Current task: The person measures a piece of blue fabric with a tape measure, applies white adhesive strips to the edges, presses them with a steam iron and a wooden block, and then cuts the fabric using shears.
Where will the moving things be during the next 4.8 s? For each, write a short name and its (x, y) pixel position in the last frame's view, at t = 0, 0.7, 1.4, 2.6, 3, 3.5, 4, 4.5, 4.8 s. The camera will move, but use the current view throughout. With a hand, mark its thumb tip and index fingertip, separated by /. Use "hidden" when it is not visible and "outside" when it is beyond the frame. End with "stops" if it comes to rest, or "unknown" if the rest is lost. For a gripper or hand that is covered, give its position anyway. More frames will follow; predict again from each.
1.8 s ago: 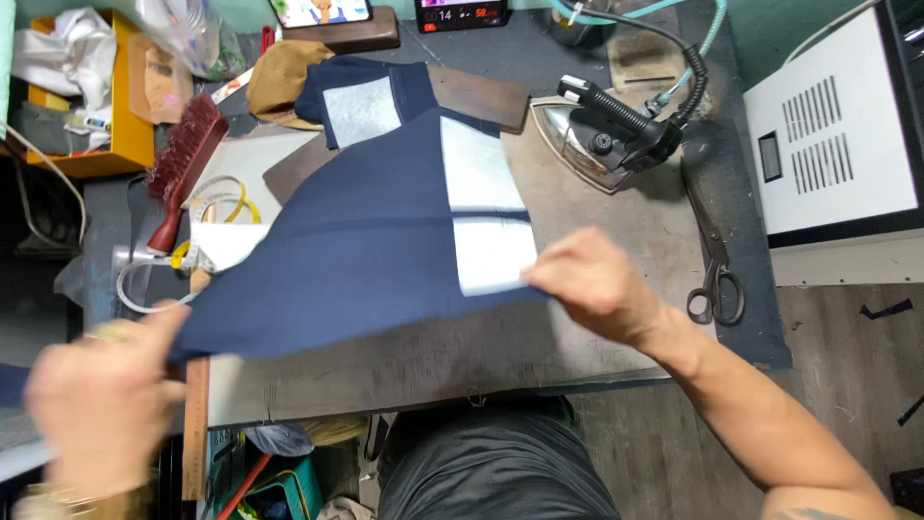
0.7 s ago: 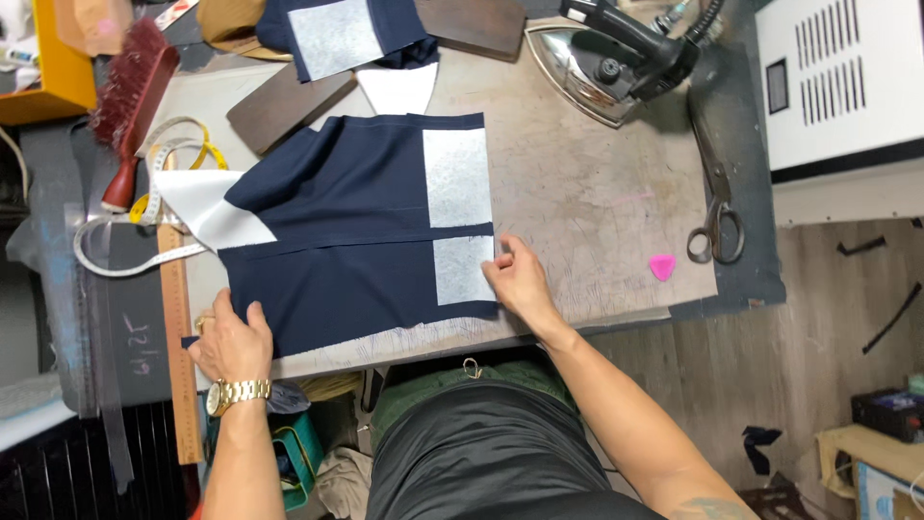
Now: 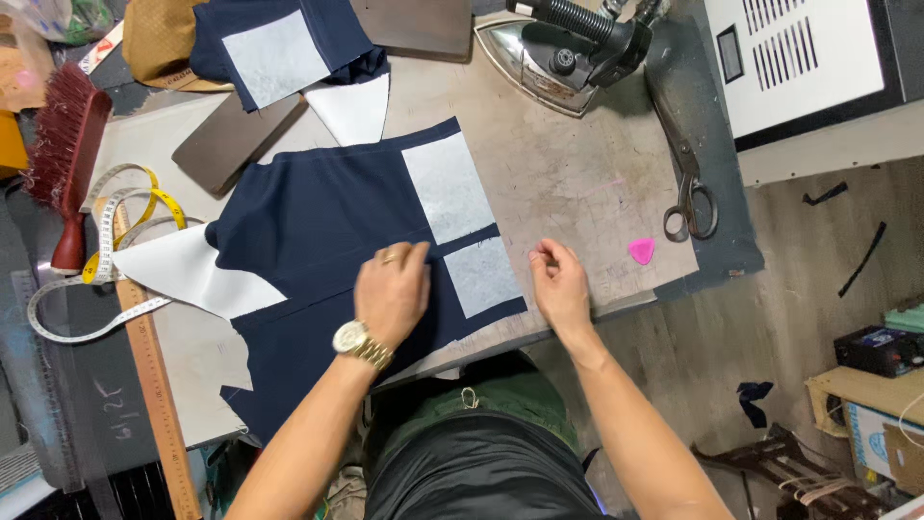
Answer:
folded navy fabric with white patch: (289, 55) (329, 6) (374, 42) stops
left hand: (412, 265)/(414, 241) (411, 82)/(398, 60) (467, 217)/(458, 188) (468, 234)/(465, 247) (469, 236)/(463, 248) (470, 239)/(482, 224) (468, 237)/(484, 221) (466, 219)/(477, 204) (463, 215)/(474, 195)
right hand: (534, 255)/(541, 243) (570, 242)/(565, 225) (516, 233)/(526, 219) (487, 265)/(483, 252) (486, 249)/(483, 240) (486, 257)/(483, 245) stops

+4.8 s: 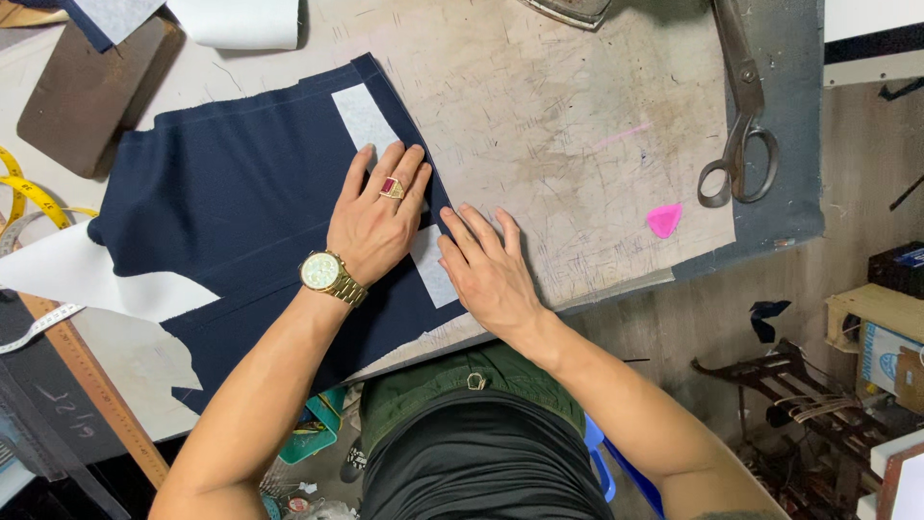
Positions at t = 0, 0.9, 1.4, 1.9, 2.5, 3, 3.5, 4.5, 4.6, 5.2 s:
large navy fabric panel with white patches: (270, 231) (269, 229) (270, 227) (271, 224) (270, 223) (269, 224) (269, 227) (261, 260) stops
steam iron: (570, 10) (570, 10) (570, 10) (570, 10) (570, 10) (570, 10) (570, 10) hidden hidden (498, 266)
left hand: (417, 195)/(430, 167) (433, 193)/(431, 165) (432, 187)/(432, 162) (441, 192)/(432, 163) (442, 191)/(430, 161) (436, 188)/(430, 160) (433, 193)/(428, 179) (429, 208)/(420, 185) stops
right hand: (441, 254)/(442, 238) (438, 259)/(443, 239) (435, 264)/(440, 244) (430, 267)/(435, 245) stops

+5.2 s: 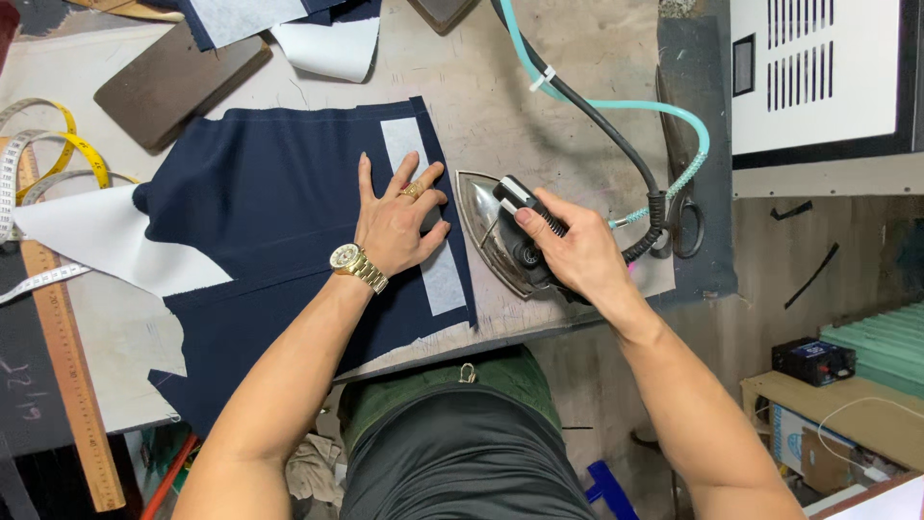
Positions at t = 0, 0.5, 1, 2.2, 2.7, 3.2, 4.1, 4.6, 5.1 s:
large navy fabric panel with white patches: (296, 246) (296, 246) (296, 246) (296, 246) (296, 246) (299, 215) (303, 211) (297, 214) (292, 212)
steam iron: (527, 243) (515, 245) (510, 235) (510, 234) (511, 233) (513, 225) (512, 217) (509, 219) (504, 201)
dark wooden block: (180, 82) (180, 82) (180, 82) (392, 213) (399, 222) (389, 232) stops
left hand: (446, 223)/(442, 201) (446, 223)/(440, 194) (447, 225)/(437, 165) (388, 247)/(387, 197) (400, 254)/(411, 209) (449, 147)/(428, 147) (442, 142)/(426, 143) (440, 138)/(428, 140) (435, 128)/(421, 127)
right hand: (521, 208)/(528, 194) (499, 225)/(503, 209) (491, 212)/(505, 198) (501, 219)/(510, 204) (504, 213)/(511, 208) (506, 213)/(515, 195) (506, 214)/(519, 192) (503, 203)/(511, 185) (491, 187)/(503, 165)

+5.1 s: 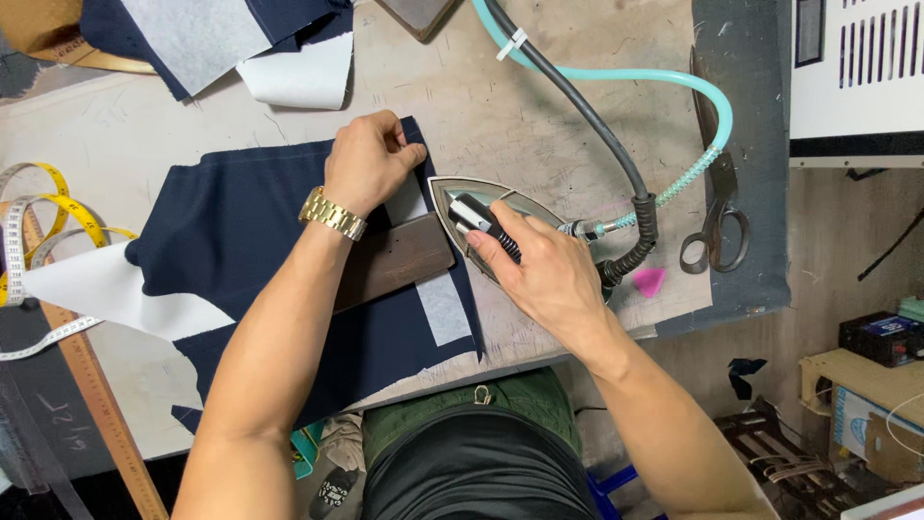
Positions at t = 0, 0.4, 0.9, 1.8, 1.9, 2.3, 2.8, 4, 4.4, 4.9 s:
large navy fabric panel with white patches: (274, 263) (277, 260) (273, 260) (270, 253) (270, 254) (253, 259) (241, 262) (217, 273) (196, 267) (196, 267)
folded navy fabric with white patch: (209, 35) (209, 35) (209, 35) (209, 35) (209, 35) (209, 35) (209, 35) (209, 35) (197, 15) outside
steam iron: (501, 234) (501, 234) (497, 223) (494, 210) (494, 211) (491, 213) (487, 212) (464, 198) (473, 180) (480, 185)
left hand: (421, 155)/(406, 156) (414, 145)/(404, 148) (411, 143)/(402, 146) (408, 121)/(404, 125) (408, 120)/(403, 124) (410, 124)/(398, 121) (410, 118)/(395, 119) (392, 120)/(383, 121) (355, 79)/(358, 83) outside
right hand: (473, 240)/(490, 206) (474, 239)/(491, 205) (470, 224)/(486, 194) (467, 210)/(482, 181) (467, 210)/(482, 181) (466, 206)/(480, 181) (461, 198)/(477, 180) (434, 174)/(449, 165) (434, 150)/(461, 129) (487, 253)/(494, 219)

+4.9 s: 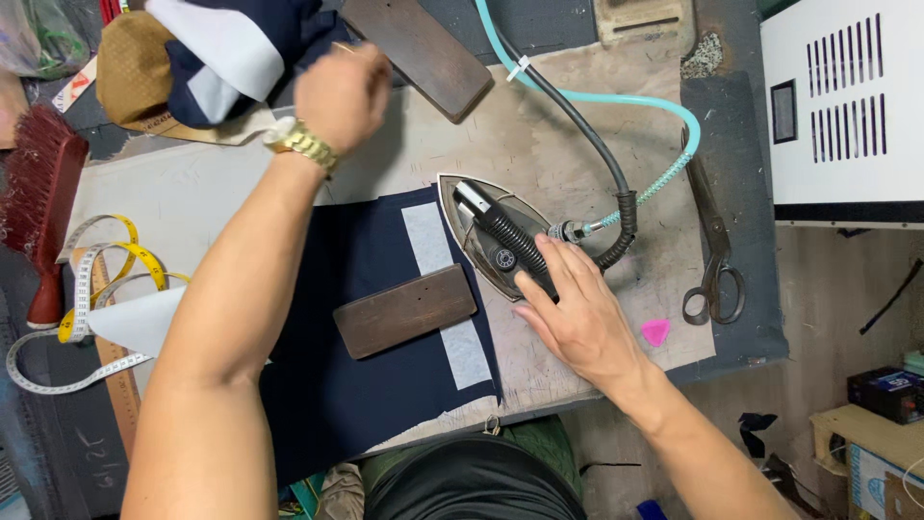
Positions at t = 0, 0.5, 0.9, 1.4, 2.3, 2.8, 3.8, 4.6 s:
large navy fabric panel with white patches: (315, 321) (329, 347) (325, 344) (312, 325) stops
folded navy fabric with white patch: (253, 58) (276, 87) stops
steam iron: (508, 241) (504, 233) (510, 249) (497, 228) (497, 220) (507, 243) (549, 296) (541, 316)
dark wooden block: (420, 51) (420, 51) (420, 51) (420, 51) (436, 71) (418, 111) (452, 182) (464, 191)
left hand: (367, 74)/(367, 68) (431, 178)/(423, 182) (432, 176)/(420, 180) (419, 159)/(408, 165) (431, 68)/(450, 53) (434, 156)/(471, 121) (447, 202)/(489, 187) (423, 339)/(423, 300)
right hand: (513, 299)/(520, 270) (477, 234)/(494, 182) (480, 252)/(489, 215) (475, 227)/(498, 193) (466, 200)/(503, 208) (475, 238)/(509, 228) (530, 317)/(541, 296) (517, 333)/(540, 331)

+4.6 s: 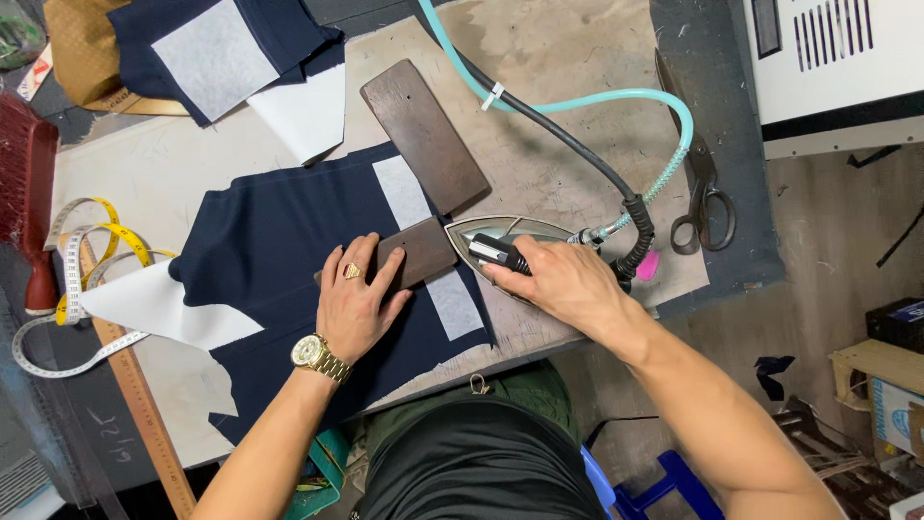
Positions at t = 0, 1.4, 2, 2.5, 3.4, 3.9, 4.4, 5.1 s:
large navy fabric panel with white patches: (296, 286) (310, 308) (320, 326) (321, 323) (318, 319) stops
steam iron: (520, 253) (581, 150) (581, 150) (581, 150) (593, 231) (517, 270) (525, 280) (532, 285)
dark wooden block: (390, 263) (411, 241) stops
left hand: (407, 290)/(401, 250) (473, 339)/(469, 330) (475, 313)/(469, 293) (479, 313)/(472, 289) (481, 316)/(471, 291) (481, 316)/(475, 293) (440, 364)/(439, 355) (452, 351)/(446, 340)
right hand: (491, 266)/(517, 265) (627, 303)/(616, 293) (471, 262)/(472, 257) (518, 255)/(518, 257) (580, 234)/(577, 215) (500, 296)/(521, 266) (513, 310)/(524, 274) (532, 367)/(523, 360)

